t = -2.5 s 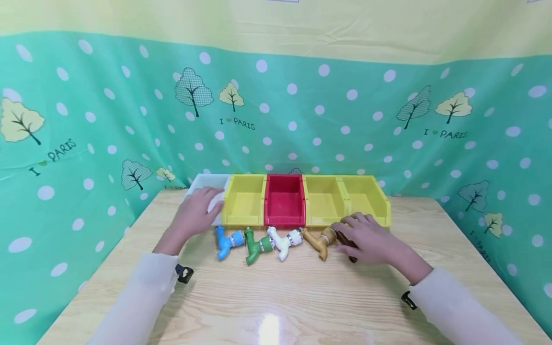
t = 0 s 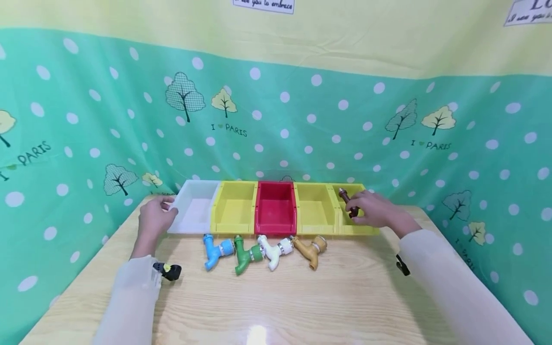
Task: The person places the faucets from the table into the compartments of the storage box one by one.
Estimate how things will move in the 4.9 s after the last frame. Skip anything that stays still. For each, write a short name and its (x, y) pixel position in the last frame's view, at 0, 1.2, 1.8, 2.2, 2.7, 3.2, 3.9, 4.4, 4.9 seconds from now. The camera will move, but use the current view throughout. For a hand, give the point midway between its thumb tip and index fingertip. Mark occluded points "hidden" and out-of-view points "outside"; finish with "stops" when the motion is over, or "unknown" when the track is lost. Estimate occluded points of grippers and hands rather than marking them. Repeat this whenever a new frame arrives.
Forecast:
dark brown faucet: (351, 204) (346, 215) (351, 214) stops
tan faucet: (310, 251) (310, 251) (310, 251) (310, 251) (310, 251) (307, 252) (307, 257) (313, 232) (314, 214)
right hand: (348, 216) (344, 225) (345, 218) (336, 229) (314, 251) (307, 260) (307, 268) (317, 247) (316, 230)

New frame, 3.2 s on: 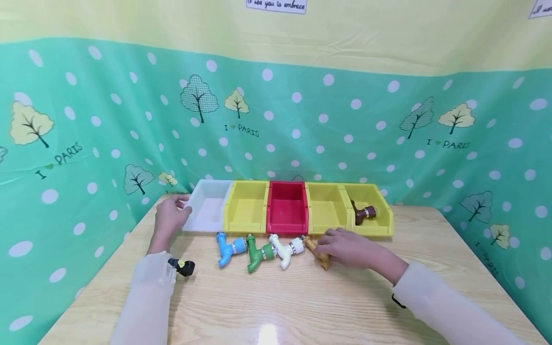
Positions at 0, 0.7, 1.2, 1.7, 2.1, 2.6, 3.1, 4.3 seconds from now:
tan faucet: (319, 252) (318, 257) (325, 232) (326, 213) (323, 207) (320, 207) (319, 211) (323, 211)
right hand: (319, 260) (319, 267) (329, 247) (328, 230) (322, 220) (319, 218) (318, 218) (307, 235)

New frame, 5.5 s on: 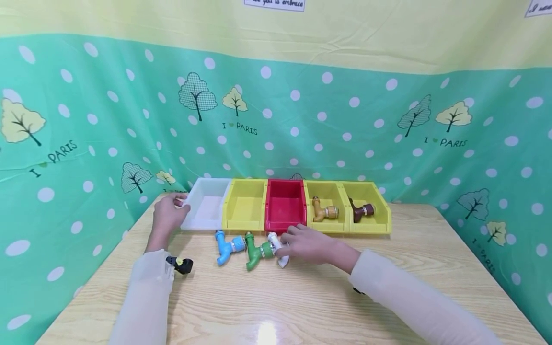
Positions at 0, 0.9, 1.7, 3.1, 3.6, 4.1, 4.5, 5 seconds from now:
white faucet: (279, 248) (285, 238) (279, 209) (278, 211) (279, 209) stops
right hand: (281, 259) (286, 253) (276, 223) (275, 215) (277, 217) (279, 219) (288, 214) (315, 216)

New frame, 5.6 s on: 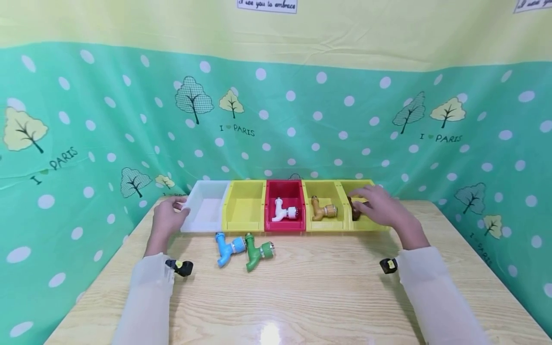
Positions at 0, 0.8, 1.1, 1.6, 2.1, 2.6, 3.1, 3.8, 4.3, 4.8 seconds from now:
left hand: (180, 205) (181, 205) (181, 205) (180, 204) (190, 201) (213, 214) (226, 242) (228, 258) stops
right hand: (351, 201) (385, 197) (385, 204) stops

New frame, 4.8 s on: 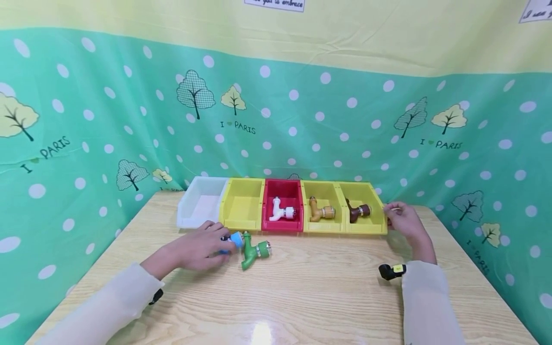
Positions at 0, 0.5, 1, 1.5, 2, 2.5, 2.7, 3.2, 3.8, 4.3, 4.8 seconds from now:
blue faucet: (231, 242) (236, 222) (246, 208) (248, 203) (249, 202) (249, 207) stops
left hand: (227, 258) (230, 237) (240, 221) (241, 216) (244, 213) (245, 216) (247, 215) (247, 214) (246, 247) (251, 265) (251, 264)

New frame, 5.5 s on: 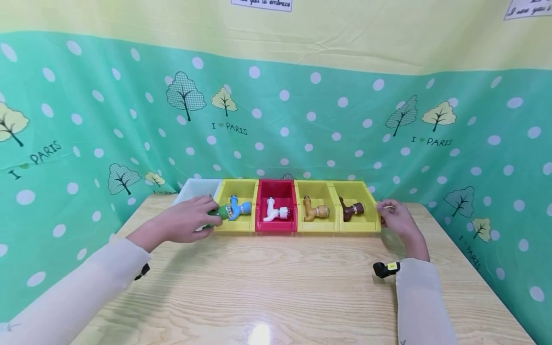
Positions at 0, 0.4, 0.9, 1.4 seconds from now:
green faucet: (219, 215) (202, 201) stops
left hand: (212, 231) (193, 216) stops

